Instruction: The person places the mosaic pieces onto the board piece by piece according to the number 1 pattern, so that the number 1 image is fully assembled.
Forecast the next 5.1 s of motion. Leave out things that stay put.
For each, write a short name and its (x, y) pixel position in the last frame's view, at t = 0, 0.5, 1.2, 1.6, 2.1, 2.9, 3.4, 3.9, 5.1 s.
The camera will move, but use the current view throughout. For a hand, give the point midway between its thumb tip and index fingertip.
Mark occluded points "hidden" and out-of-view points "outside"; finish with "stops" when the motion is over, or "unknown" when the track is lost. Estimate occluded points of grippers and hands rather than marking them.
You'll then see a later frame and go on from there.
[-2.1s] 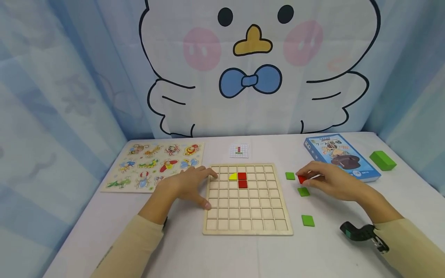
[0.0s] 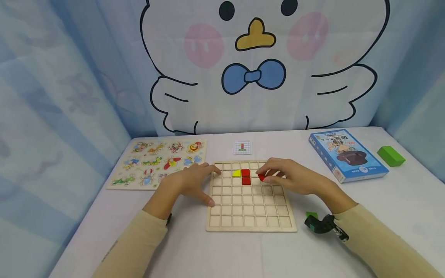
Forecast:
red square tile: (262, 177) (255, 180) (245, 183) (245, 187) (246, 189) stops
right hand: (262, 178) (254, 180) (245, 184) (244, 187) (243, 187) (245, 190) (253, 189) (268, 188) (299, 190)

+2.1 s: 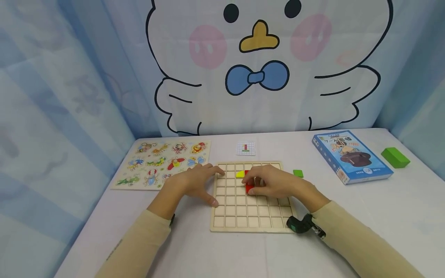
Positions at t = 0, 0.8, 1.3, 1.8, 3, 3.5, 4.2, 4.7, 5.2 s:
right hand: (247, 188) (249, 190) (257, 189) (272, 189) (303, 191) (307, 194) (316, 206) (317, 208) (313, 212)

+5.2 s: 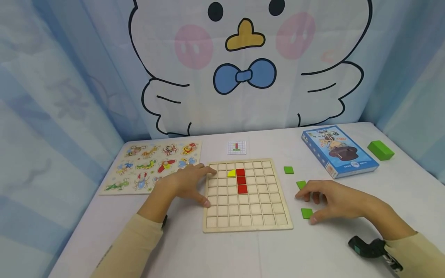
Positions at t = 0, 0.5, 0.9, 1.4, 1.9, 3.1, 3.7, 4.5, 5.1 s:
green square tile: (307, 213) (304, 209) (301, 205) (299, 197) (295, 193) (272, 193) (259, 192) (244, 195) (240, 196)
right hand: (303, 208) (300, 207) (297, 204) (296, 198) (293, 193) (270, 194) (258, 193) (242, 196) (238, 198)

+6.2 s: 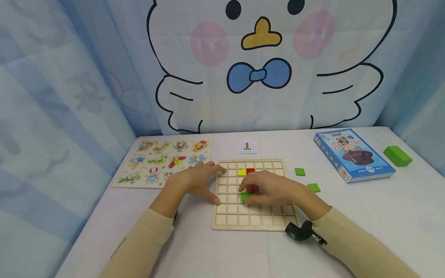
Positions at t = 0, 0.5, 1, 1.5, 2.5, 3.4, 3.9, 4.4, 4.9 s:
right hand: (243, 198) (240, 197) (241, 197) (242, 200) (244, 200) (244, 197) (253, 196) (274, 194) (293, 188)

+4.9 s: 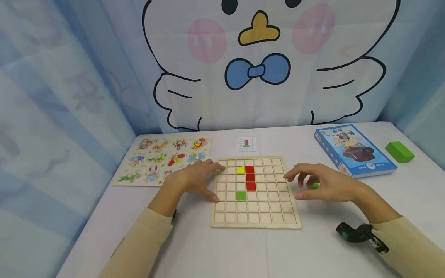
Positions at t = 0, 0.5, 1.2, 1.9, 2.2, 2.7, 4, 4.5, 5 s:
green square tile: (314, 185) (314, 185) (314, 185) (314, 185) (313, 184) (314, 184) (295, 181) (288, 182) (280, 180)
right hand: (291, 186) (301, 182) (308, 181) (308, 183) (308, 183) (310, 183) (293, 181) (286, 182) (279, 181)

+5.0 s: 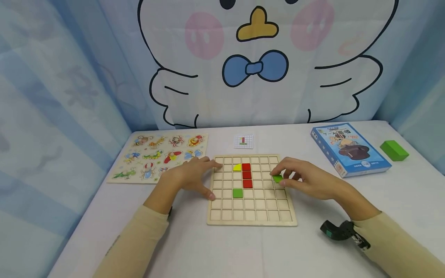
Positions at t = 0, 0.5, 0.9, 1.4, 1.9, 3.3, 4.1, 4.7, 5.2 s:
green square tile: (277, 178) (267, 180) (258, 183) (250, 187) (248, 191) stops
right hand: (276, 179) (265, 181) (256, 184) (249, 188) (246, 193) (253, 194) (274, 182) (284, 174) (289, 171)

